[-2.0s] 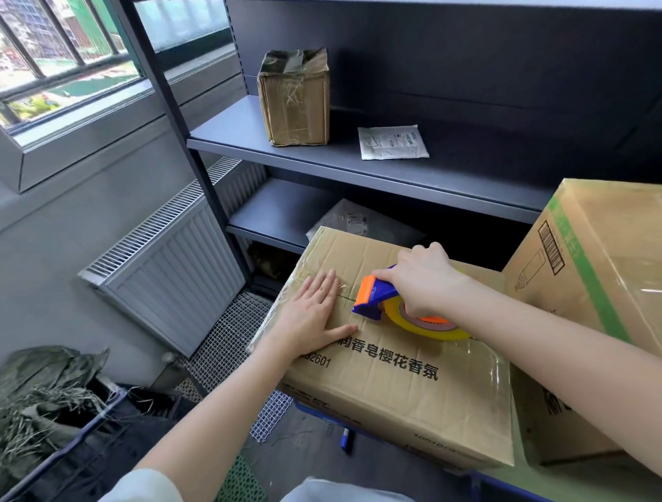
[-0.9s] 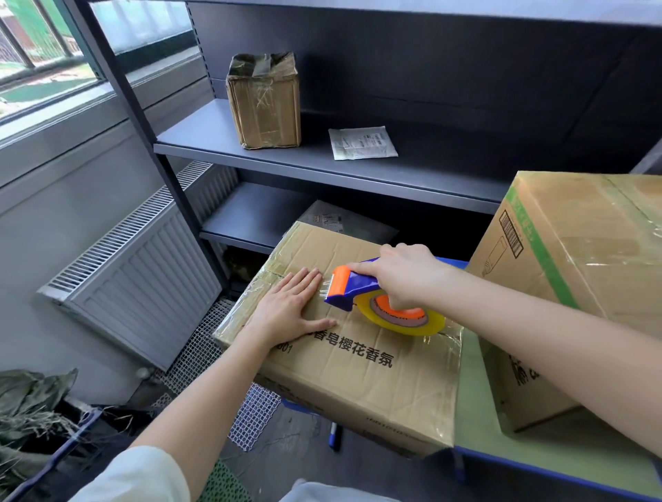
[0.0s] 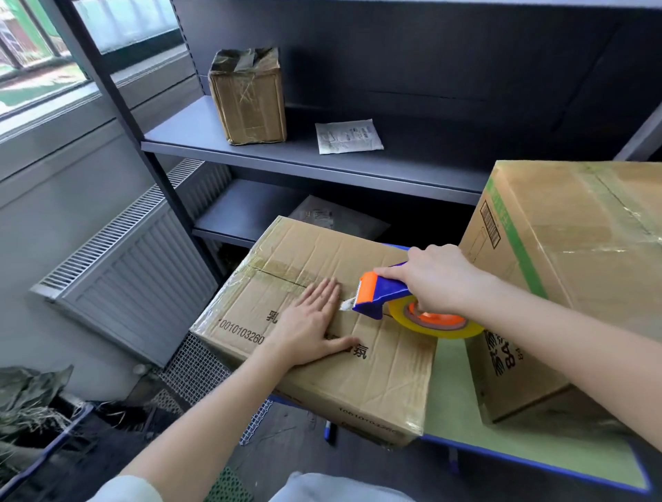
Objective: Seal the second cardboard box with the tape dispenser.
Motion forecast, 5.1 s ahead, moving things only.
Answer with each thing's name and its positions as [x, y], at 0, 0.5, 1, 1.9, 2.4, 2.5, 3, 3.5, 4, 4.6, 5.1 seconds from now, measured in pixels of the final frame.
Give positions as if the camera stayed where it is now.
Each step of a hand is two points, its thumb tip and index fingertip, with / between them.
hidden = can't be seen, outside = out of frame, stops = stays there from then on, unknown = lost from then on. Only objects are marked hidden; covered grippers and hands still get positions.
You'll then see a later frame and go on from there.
orange and blue tape dispenser: [416, 303] [395, 301] [326, 292] [486, 329] [440, 317] [429, 314] [472, 337] [472, 339] [456, 325] [471, 287] [381, 258]
medium cardboard box with black print: [321, 321] [317, 321] [286, 309] [299, 312] [287, 289] [286, 288] [288, 287] [290, 286] [288, 283] [284, 280] [282, 287]
left hand: [360, 339]/[340, 277] [379, 349]/[340, 278] [337, 329]/[310, 266] [386, 340]/[350, 278] [369, 326]/[346, 273] [361, 328]/[350, 276] [361, 326]/[350, 275] [364, 329]/[374, 287] [382, 334]/[387, 290] [380, 342]/[376, 314] [313, 304]/[328, 283]
right hand: [401, 287]/[365, 255] [399, 278]/[365, 252] [367, 267]/[329, 242] [452, 299]/[407, 264] [422, 302]/[383, 264] [416, 299]/[378, 262] [444, 319]/[409, 274] [435, 324]/[398, 291] [428, 322]/[418, 302] [427, 281]/[439, 228] [377, 255]/[396, 203]

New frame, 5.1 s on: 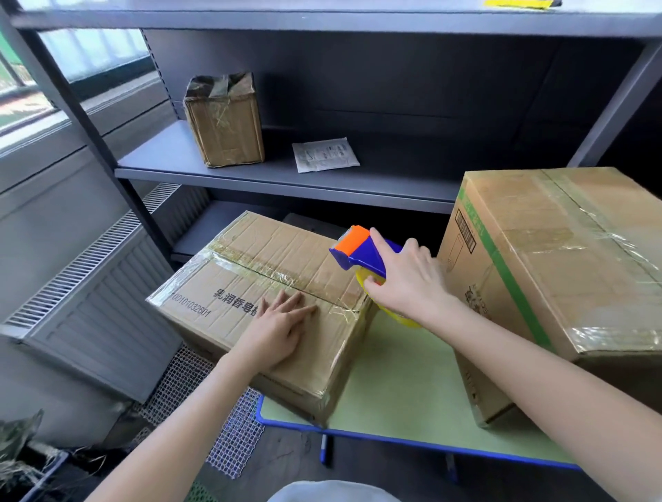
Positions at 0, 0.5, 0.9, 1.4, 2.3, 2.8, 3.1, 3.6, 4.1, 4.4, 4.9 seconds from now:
orange and blue tape dispenser: [374, 269] [285, 264] [281, 274] [326, 284] [364, 290] [364, 290] [364, 290] [364, 290] [364, 290] [341, 207] [340, 207]
medium cardboard box with black print: [271, 305] [270, 307] [267, 308] [296, 317] [328, 324] [335, 322] [334, 323] [336, 320] stops
left hand: [303, 320]/[316, 298] [268, 328]/[265, 293] [267, 376]/[258, 296] [354, 371]/[299, 312] [263, 341]/[256, 317] [271, 374]/[296, 344] [287, 388]/[293, 324] [365, 388]/[338, 336] [344, 282]/[328, 273] [347, 270]/[338, 256] [339, 262]/[342, 264]
right hand: [363, 267]/[377, 216] [310, 315]/[301, 265] [319, 326]/[301, 282] [356, 290]/[344, 253] [321, 379]/[313, 323] [344, 355]/[353, 319] [284, 402]/[316, 329] [383, 396]/[352, 327] [384, 248]/[369, 239] [364, 235]/[336, 213] [356, 237]/[340, 229]

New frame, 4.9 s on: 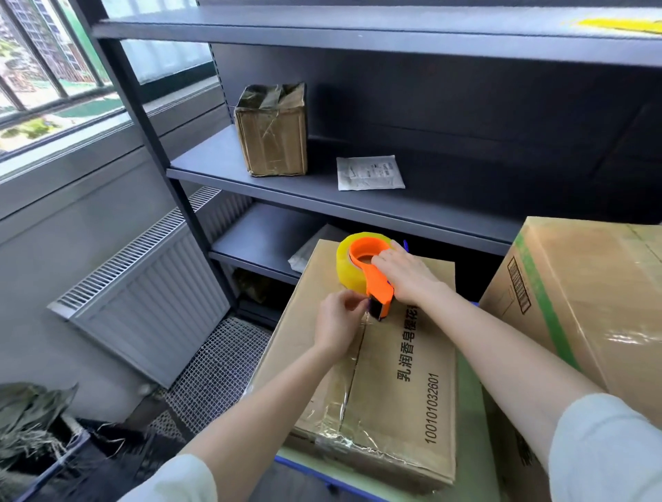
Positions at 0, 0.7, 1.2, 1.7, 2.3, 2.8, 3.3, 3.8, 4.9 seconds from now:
orange and blue tape dispenser: [368, 270] [326, 440] [316, 443] [274, 441] hidden hidden outside outside outside
left hand: [366, 302]/[369, 304] [321, 293]/[319, 299] [315, 296]/[316, 305] [296, 302]/[291, 314] [267, 324]/[256, 341] [227, 351]/[217, 372] [221, 373]/[210, 396] [227, 377]/[224, 397] [243, 379]/[246, 401]
right hand: [389, 274]/[373, 262] [361, 322]/[364, 296] [359, 348]/[366, 284] [344, 346]/[339, 287] [327, 386]/[313, 332] [352, 433]/[332, 376] [348, 462]/[325, 387] [332, 440]/[317, 390] [334, 441]/[314, 387]

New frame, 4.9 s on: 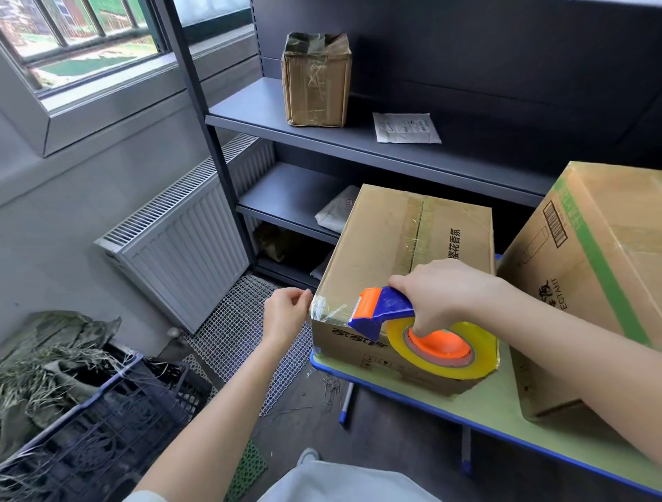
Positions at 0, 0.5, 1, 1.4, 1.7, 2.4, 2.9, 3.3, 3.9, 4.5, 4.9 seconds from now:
orange and blue tape dispenser: [426, 333] [405, 314] [431, 308] [496, 326] [490, 333] [481, 332] [465, 327] [458, 325] [533, 355] [530, 352] [495, 349]
medium cardboard box with black print: [411, 282] [404, 275] [401, 272] [403, 272] [407, 272] [404, 273] [399, 268] [396, 265] [395, 263] [395, 256] [386, 250]
left hand: [309, 289]/[312, 308] [317, 269]/[309, 288] [313, 264]/[309, 275] [315, 264]/[309, 276] [312, 265]/[310, 279] [383, 330]/[367, 297] [380, 314]/[388, 296] [386, 307]/[381, 290] [385, 312]/[378, 286] [434, 318]/[427, 301] [407, 307]/[400, 290]
right hand: [406, 323]/[385, 287] [379, 296]/[344, 259] [412, 303]/[368, 262] [472, 322]/[423, 277] [458, 315]/[413, 287] [449, 310]/[405, 287] [435, 315]/[393, 280] [435, 317]/[394, 276] [506, 349]/[460, 300] [506, 341]/[464, 298] [479, 336]/[440, 292]

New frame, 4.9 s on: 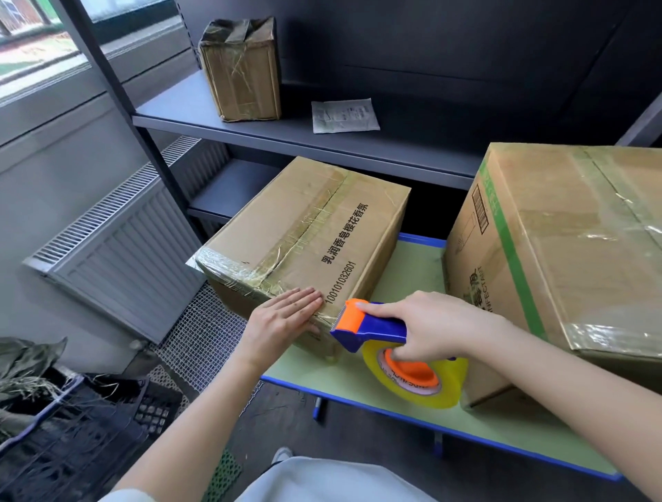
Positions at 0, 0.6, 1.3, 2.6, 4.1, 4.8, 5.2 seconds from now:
orange and blue tape dispenser: [401, 353] [420, 371] [428, 340] [345, 247] [359, 250] stops
left hand: [321, 313]/[320, 293] [317, 324]/[320, 298] [347, 319]/[326, 297] [301, 303]/[307, 294] [225, 292]/[226, 300] [220, 286]/[211, 286] [272, 304]/[277, 289]
right hand: [385, 340]/[348, 296] [391, 360]/[358, 322] [397, 317]/[384, 286] [337, 282]/[338, 238] [250, 299]/[250, 288] [236, 304]/[224, 284] [288, 327]/[285, 290]

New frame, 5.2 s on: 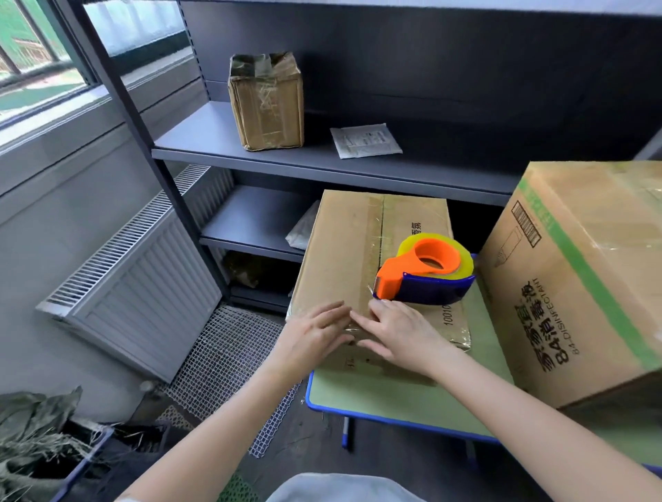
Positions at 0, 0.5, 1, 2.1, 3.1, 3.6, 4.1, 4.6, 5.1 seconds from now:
left hand: [351, 331]/[347, 316] [366, 329]/[362, 312] [403, 338]/[407, 322] [460, 355]/[460, 328] [460, 341]/[466, 332] [458, 347]/[468, 335] [421, 342]/[424, 330] [368, 324]/[364, 324] [310, 302]/[306, 281]
right hand: [363, 353]/[356, 316] [388, 336]/[371, 301] [421, 337]/[404, 305] [466, 345]/[465, 322] [460, 343]/[458, 319] [459, 344]/[453, 319] [458, 338]/[453, 319] [403, 333]/[387, 311] [369, 335]/[364, 301]

